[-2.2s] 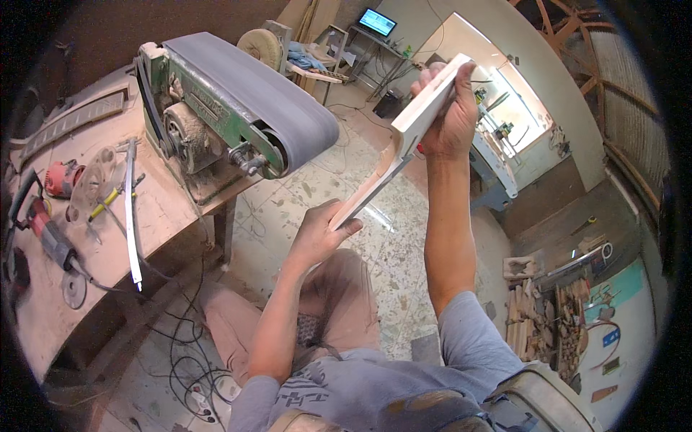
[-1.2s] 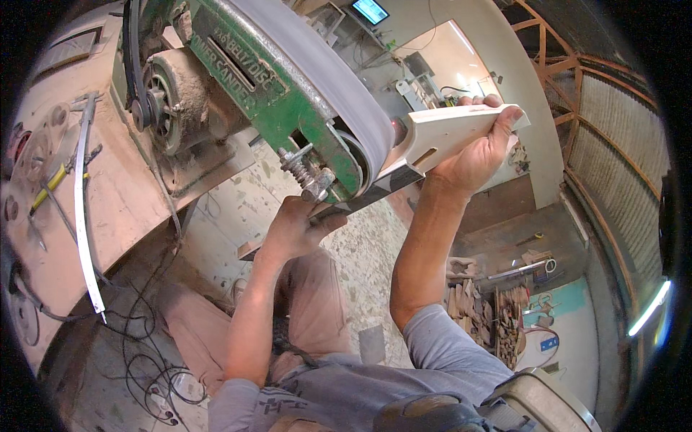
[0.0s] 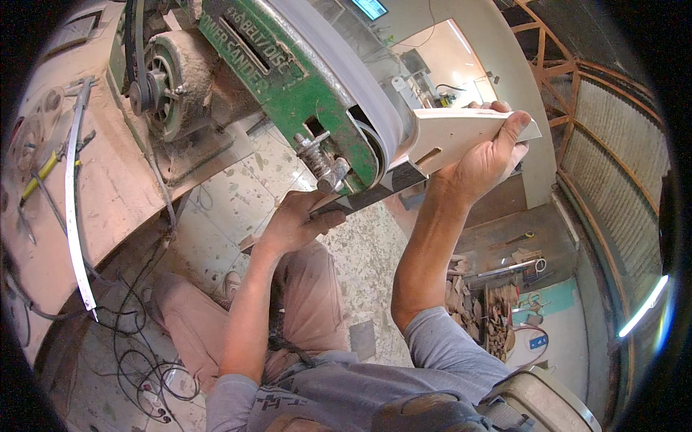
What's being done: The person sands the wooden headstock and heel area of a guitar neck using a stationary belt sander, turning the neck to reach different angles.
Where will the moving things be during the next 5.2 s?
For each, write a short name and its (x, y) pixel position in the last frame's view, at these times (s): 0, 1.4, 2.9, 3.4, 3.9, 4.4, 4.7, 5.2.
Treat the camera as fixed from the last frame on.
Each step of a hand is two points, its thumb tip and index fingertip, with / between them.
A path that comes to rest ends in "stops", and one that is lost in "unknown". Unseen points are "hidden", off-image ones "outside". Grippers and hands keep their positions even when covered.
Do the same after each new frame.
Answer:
wooden guitar neck with dark fretboard: (374, 194) (371, 200) (377, 205) (397, 175) (398, 179) (393, 187) (389, 190) (383, 195)
left hand: (342, 218)/(334, 212) (335, 223)/(327, 215) (335, 224)/(324, 214) (351, 206)/(325, 195) (350, 213)/(326, 204) (350, 217)/(328, 212) (347, 218)/(331, 212) (343, 219)/(333, 209)
right hand: (528, 121)/(516, 124) (519, 137)/(511, 144) (519, 153)/(506, 151) (539, 124)/(515, 109) (534, 125)/(505, 112) (531, 123)/(516, 122) (526, 123)/(516, 129) (526, 127)/(519, 128)

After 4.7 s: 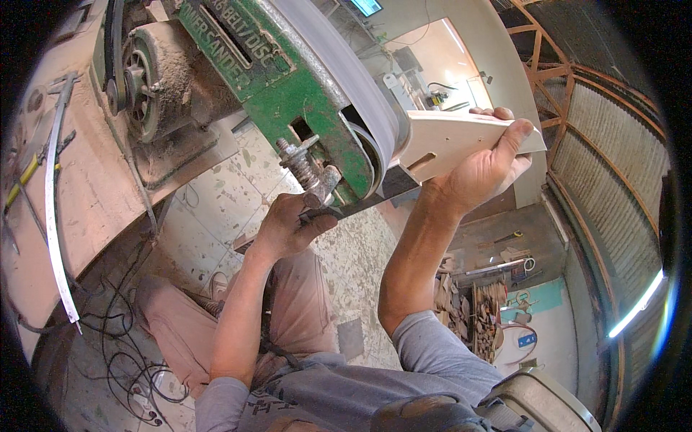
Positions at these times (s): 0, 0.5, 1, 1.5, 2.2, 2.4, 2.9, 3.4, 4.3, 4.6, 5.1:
wooden guitar neck with dark fretboard: (381, 194) (374, 199) (355, 199) (368, 184) (363, 192) (363, 194) (357, 199) (350, 202) (371, 188) (363, 195) (374, 188)
left hand: (336, 222)/(319, 214) (331, 223)/(321, 211) (328, 223)/(319, 213) (334, 215)/(309, 192) (336, 226)/(315, 200) (336, 225)/(319, 199) (335, 231)/(321, 211) (332, 231)/(319, 213) (338, 215)/(320, 193) (332, 224)/(318, 201) (339, 225)/(323, 182)
right hand: (530, 129)/(517, 134) (530, 133)/(521, 133) (527, 137)/(514, 135) (531, 122)/(511, 111) (535, 129)/(528, 131) (537, 129)/(530, 133) (533, 128)/(526, 130) (528, 135)/(520, 138) (545, 131)/(518, 114) (532, 133)/(522, 137) (556, 129)/(532, 114)

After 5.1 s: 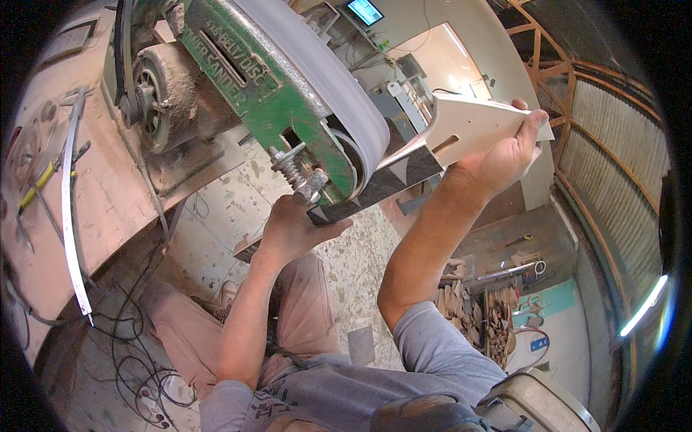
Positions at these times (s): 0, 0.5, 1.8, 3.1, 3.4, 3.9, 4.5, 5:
wooden guitar neck with dark fretboard: (370, 191) (355, 204) (353, 202) (351, 206) (349, 208) (349, 210) (353, 207) (387, 209)
left hand: (341, 229)/(324, 189) (337, 236)/(322, 211) (332, 224)/(320, 207) (337, 235)/(325, 214) (336, 235)/(324, 206) (336, 236)/(326, 216) (335, 233)/(321, 216) (342, 229)/(327, 220)
right hand: (544, 121)/(520, 109) (527, 129)/(515, 134) (528, 125)/(507, 110) (518, 125)/(511, 126) (520, 128)/(514, 131) (518, 132)/(521, 147) (514, 143)/(496, 136) (514, 145)/(495, 129)

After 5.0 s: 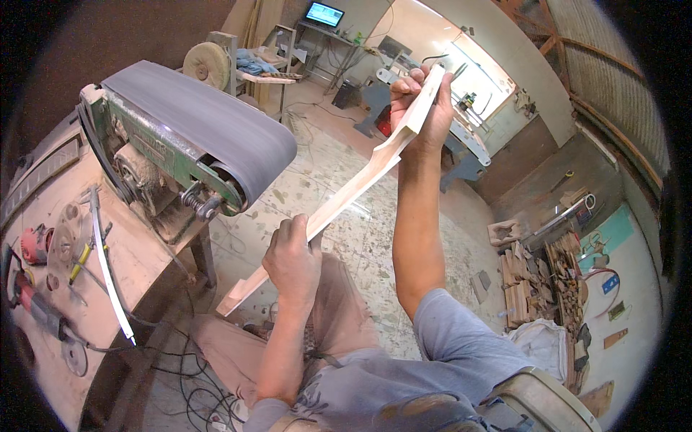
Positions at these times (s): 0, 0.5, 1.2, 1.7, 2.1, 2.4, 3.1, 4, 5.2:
wooden guitar neck with dark fretboard: (346, 197) (327, 193) (322, 182) (315, 201) (358, 209) (381, 213) (387, 211) (371, 205) (313, 205)
left hand: (321, 228)/(303, 224) (319, 223)/(301, 221) (320, 225)/(306, 205) (325, 230)/(315, 211) (341, 240)/(336, 222) (350, 253)/(344, 224) (377, 248)/(362, 232) (366, 244)/(355, 233) (302, 233)/(287, 224)
right hand: (458, 76)/(429, 71) (447, 59)/(420, 58) (421, 39)/(395, 45) (407, 52)/(409, 57) (457, 94)/(438, 90) (458, 99)/(429, 84) (444, 115)/(417, 108) (424, 105)/(401, 99) (406, 93)/(406, 80)

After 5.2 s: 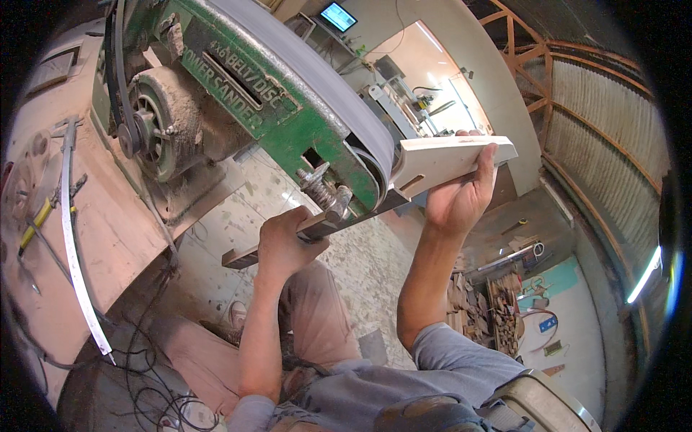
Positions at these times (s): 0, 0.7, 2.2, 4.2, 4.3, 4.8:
wooden guitar neck with dark fretboard: (362, 216) (360, 222) (362, 218) (349, 224) (349, 227) (376, 226)
left hand: (323, 238)/(308, 226) (320, 244)/(312, 227) (337, 246)/(320, 228) (328, 248)/(317, 220) (332, 253)/(321, 228) (361, 262)/(341, 246)
right hand: (494, 150)/(487, 135) (489, 165)/(487, 154) (486, 144)/(485, 137) (486, 161)/(497, 160) (487, 164)/(491, 162) (441, 176)/(436, 167)

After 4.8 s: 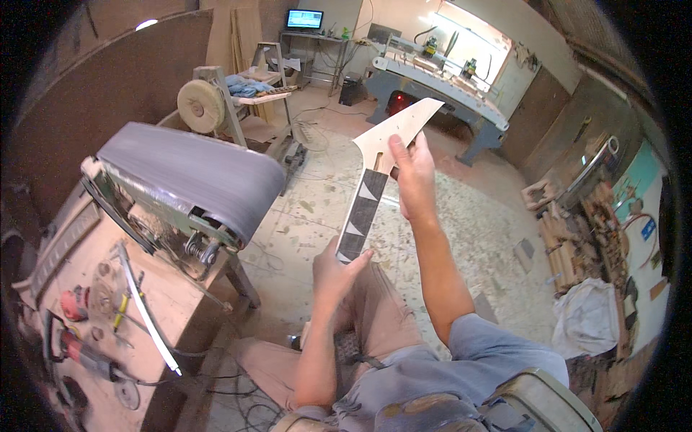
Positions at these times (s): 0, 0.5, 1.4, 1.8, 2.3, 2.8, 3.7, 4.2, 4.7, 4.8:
wooden guitar neck with dark fretboard: (360, 216) (386, 227) (383, 222) (387, 222) (391, 211) (400, 202) (413, 123) (393, 65) (390, 25) (387, 24)
left hand: (367, 254)/(348, 244) (388, 259)/(366, 253) (374, 256)/(367, 249) (374, 260)/(366, 246) (386, 245)/(376, 228) (410, 245)/(386, 227) (337, 236)/(335, 210) (126, 137)/(132, 124) (155, 127)/(152, 126) (154, 128)/(151, 127)
right hand: (394, 136)/(398, 125) (376, 172)/(421, 138) (430, 157)/(399, 162) (418, 162)/(400, 159) (403, 180)/(388, 175) (428, 151)/(389, 139) (416, 121)/(387, 93) (290, 127)/(221, 103) (262, 115)/(201, 105) (269, 115)/(195, 107)

